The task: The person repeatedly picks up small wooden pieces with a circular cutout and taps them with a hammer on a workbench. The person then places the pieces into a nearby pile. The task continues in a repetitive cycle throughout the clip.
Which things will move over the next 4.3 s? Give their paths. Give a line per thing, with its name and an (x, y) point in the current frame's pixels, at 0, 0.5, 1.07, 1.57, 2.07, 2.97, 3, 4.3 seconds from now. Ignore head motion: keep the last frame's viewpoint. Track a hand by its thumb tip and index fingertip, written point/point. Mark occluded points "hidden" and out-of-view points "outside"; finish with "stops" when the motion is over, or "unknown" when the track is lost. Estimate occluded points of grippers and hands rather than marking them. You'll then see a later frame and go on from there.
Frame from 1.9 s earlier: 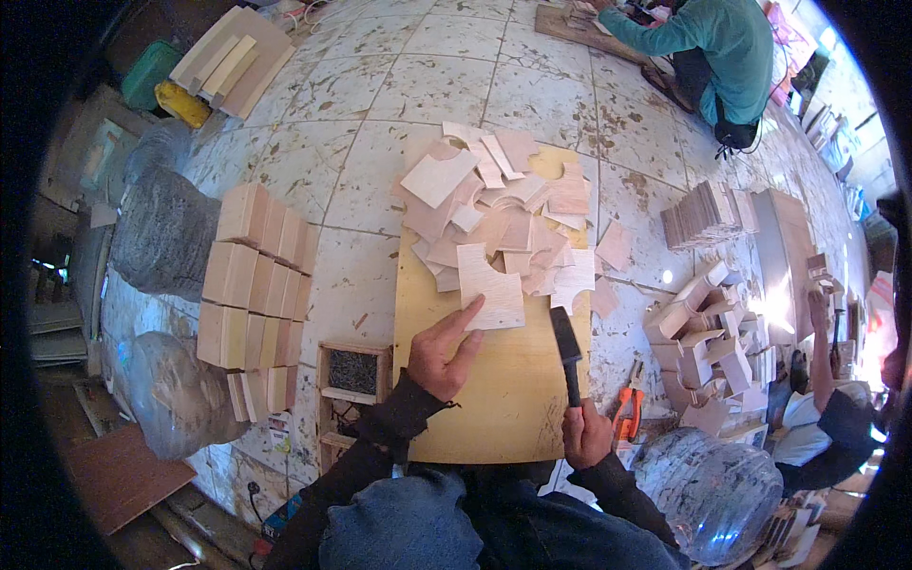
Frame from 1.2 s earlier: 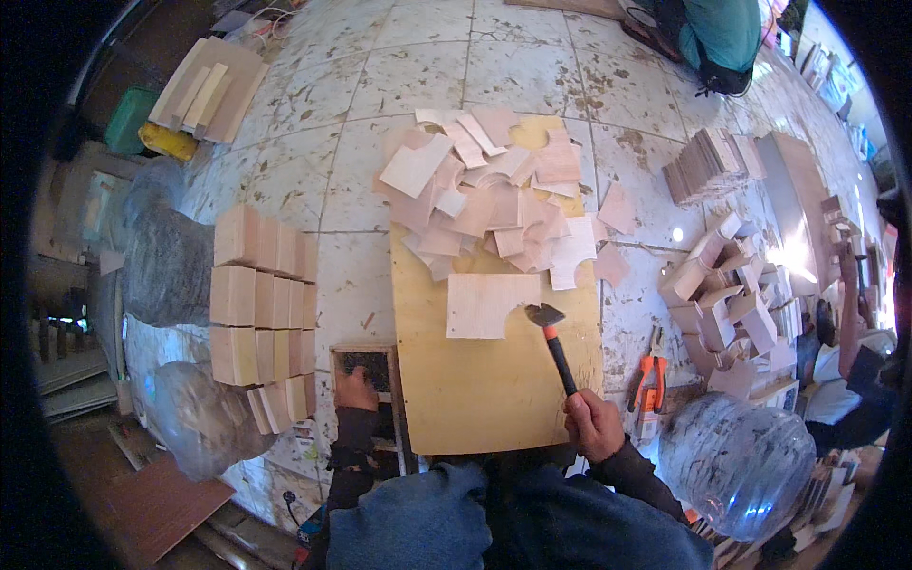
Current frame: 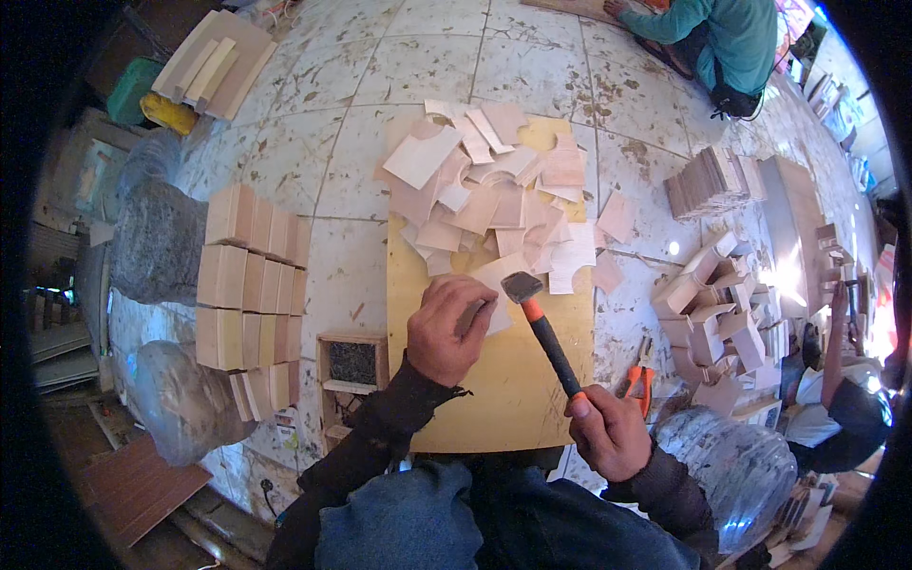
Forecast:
hammer with orange and black handle: (546, 336) (566, 329) (620, 353) (579, 356) (550, 357) (568, 344) stops
wooden holder assembly with cutout side: (494, 281) (484, 297) (486, 296) (478, 298) (479, 299) (466, 315) (467, 309) hidden
plywood piece with circular cutout: (571, 255) (571, 255) (571, 255) (571, 255) (571, 255) (564, 257) (562, 257) (491, 283)
left hand: (489, 305)/(486, 292) (507, 328)/(466, 256) (505, 327)/(468, 264) (502, 333)/(458, 273) (488, 337)/(469, 297) (460, 356)/(470, 335) (460, 352)/(468, 330) (470, 340)/(470, 329)
right hand: (578, 400)/(573, 419) (596, 399)/(589, 420) (595, 420)/(585, 428) (586, 406)/(587, 416) (561, 407)/(570, 410) (555, 271)/(584, 219) (554, 271)/(582, 218) (509, 336)/(510, 315)

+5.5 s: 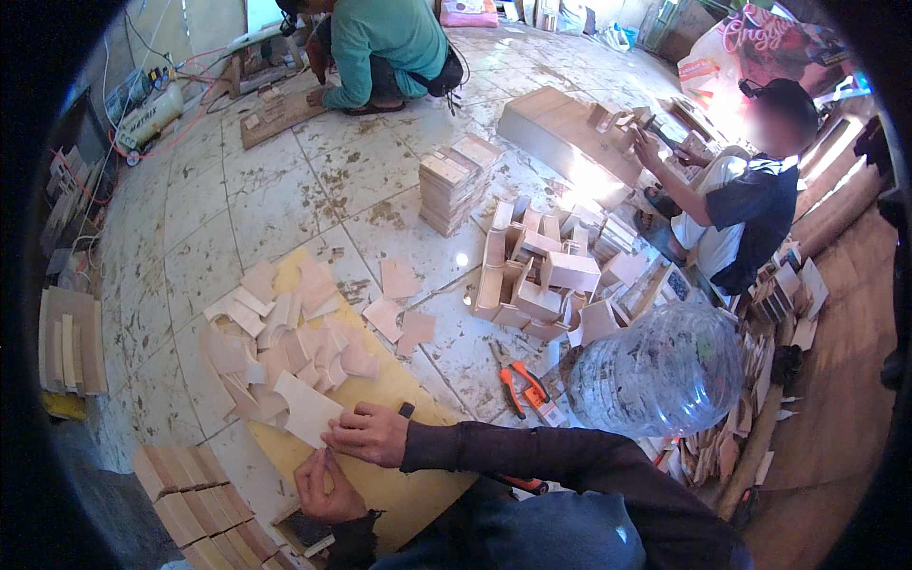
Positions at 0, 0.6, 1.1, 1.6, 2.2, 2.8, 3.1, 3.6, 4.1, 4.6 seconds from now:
hammer with orange and black handle: (406, 410) (406, 410) (406, 410) (406, 410) (406, 410) (406, 410) (406, 410) (402, 428) (432, 422) (369, 438)
left hand: (328, 457)/(322, 452) (282, 489)/(278, 484) (273, 486)/(283, 496) (274, 483)/(277, 490) (274, 488)/(271, 490) (302, 431)/(296, 425) (312, 429)/(307, 421) (316, 436)/(310, 426) (331, 436)/(319, 426) (336, 433)/(310, 426)
right hand: (350, 451)/(331, 439) (343, 442)/(321, 428) (340, 441)/(319, 427) (340, 444)/(323, 430) (342, 442)/(320, 427) (341, 442)/(323, 430) (341, 443)/(319, 431) (412, 447)/(411, 427) (467, 444)/(475, 427) (430, 457)/(425, 446)

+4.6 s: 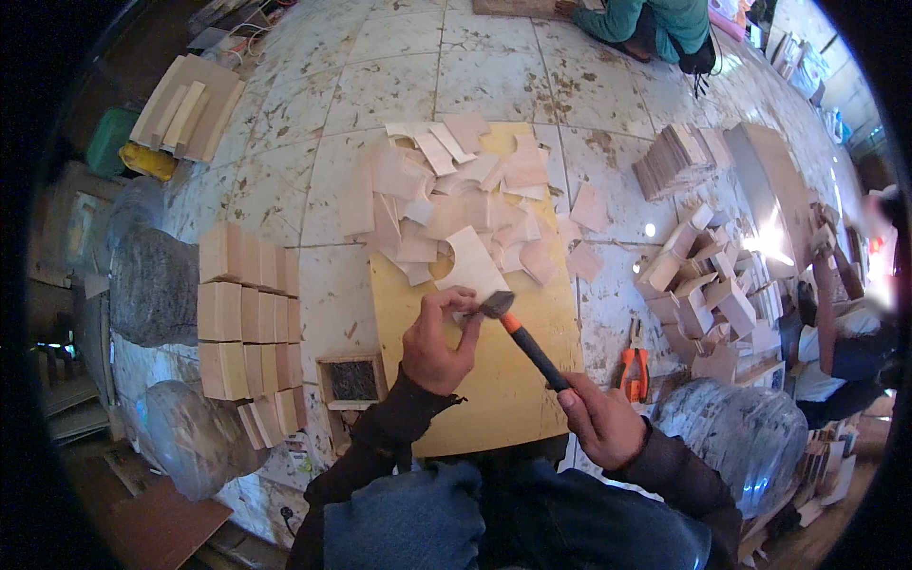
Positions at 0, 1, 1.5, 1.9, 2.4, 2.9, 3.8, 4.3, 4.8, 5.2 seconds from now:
hammer with orange and black handle: (526, 343) (602, 359) (543, 350) (522, 354) (699, 443) (535, 351) (571, 382) (559, 372) (534, 361) (759, 403)
plywood piece with circular cutout: (473, 268) (482, 278) (479, 275) (486, 275) (487, 277) (482, 273) (481, 309) (496, 308) (505, 299) (506, 308)
left hand: (478, 316)/(460, 295) (455, 307)/(445, 289) (466, 323)/(469, 311) (472, 330)/(455, 294) (474, 334)/(459, 287) (478, 328)/(458, 282) (350, 386)/(346, 374) (459, 324)/(463, 304) (481, 337)/(465, 299) (497, 346)/(465, 283)
right hand: (569, 395)/(559, 379) (578, 410)/(577, 397) (564, 403)/(567, 402) (559, 406)/(568, 410) (564, 440)/(573, 431) (550, 399)/(559, 392) (579, 419)/(584, 426) (587, 418)/(589, 425) (572, 412)/(581, 421) (629, 440)/(623, 446)

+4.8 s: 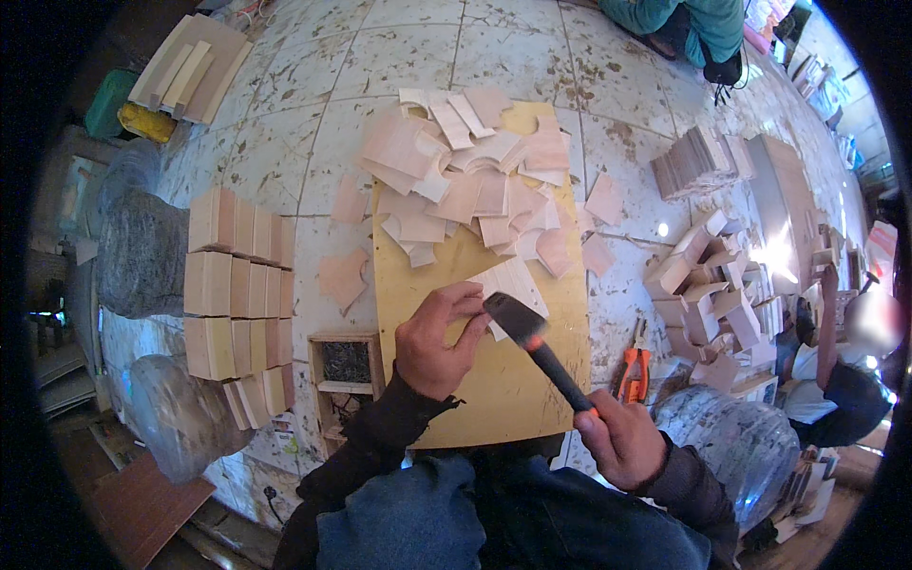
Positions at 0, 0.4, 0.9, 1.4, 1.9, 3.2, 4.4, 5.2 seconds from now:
hammer with orange and black handle: (546, 359) (777, 435) (538, 349) (563, 338) (545, 291) stops
wooden holder assembly with cutout side: hidden hidden hidden (463, 369) (595, 343) (662, 387) stops
plywood piece with circular cutout: (512, 286) (512, 296) (511, 288) (460, 371) (583, 351) hidden hidden hidden
left hand: (489, 328)/(477, 287) (505, 339)/(479, 270) (504, 339)/(477, 274) (444, 383)/(421, 319) (390, 353)/(387, 329) (255, 424)/(239, 415) (477, 326)/(445, 277) (473, 320)/(471, 294)
right hand: (582, 417)/(588, 425) (647, 456)/(635, 459) (568, 407)/(578, 408) (547, 409)/(574, 365) (639, 353)/(635, 340) (670, 363)/(657, 364) (518, 323)/(511, 298) (516, 317)/(513, 302)

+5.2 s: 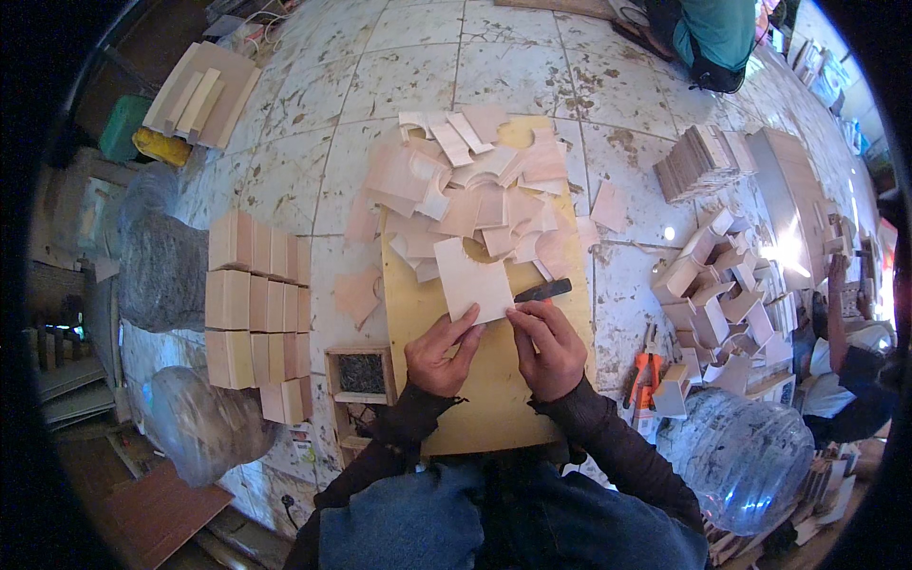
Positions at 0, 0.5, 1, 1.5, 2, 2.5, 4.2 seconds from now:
hammer with orange and black handle: (544, 294) (544, 294) (544, 294) (544, 294) (544, 294) (544, 294) (553, 351)
left hand: (478, 330)/(474, 304) (482, 330)/(484, 309) (365, 369)/(362, 365) (358, 377)/(352, 368) (346, 372)/(343, 365) (488, 308)/(491, 295) (486, 307)/(483, 287)
right hand: (519, 326)/(514, 311) (527, 347)/(506, 313) (525, 342)/(502, 310) (522, 343)/(504, 311) (526, 343)/(502, 313) (520, 345)/(502, 314) (581, 406)/(584, 420)

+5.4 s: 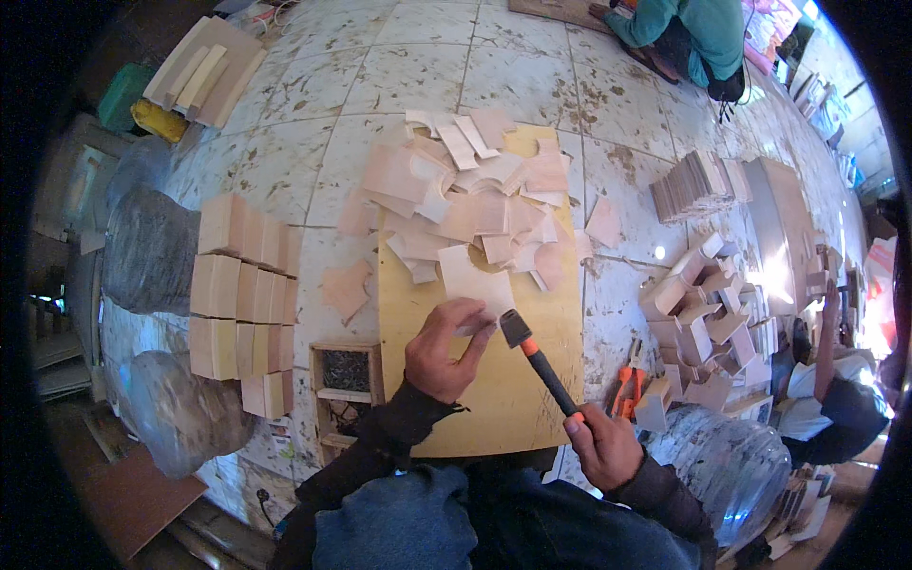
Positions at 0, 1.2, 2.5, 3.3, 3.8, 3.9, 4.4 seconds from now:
hammer with orange and black handle: (542, 365) (553, 365) (580, 386) (541, 364) (548, 358) (565, 357) (613, 393)
plywood piece with circular cutout: (475, 282) (480, 299) (484, 313) (501, 298) (487, 316) stops
left hand: (486, 332)/(476, 304) (438, 309)/(435, 275) (435, 337)/(437, 326) (491, 327)/(481, 295) (507, 352)/(486, 288) (507, 352)/(487, 289) (509, 350)/(491, 293)
right hand: (567, 421)/(575, 430) (558, 404)/(557, 417) (586, 435)/(583, 444) (573, 424)/(578, 437) (569, 418)/(574, 420) (583, 425)/(584, 431) (573, 435)/(578, 432)

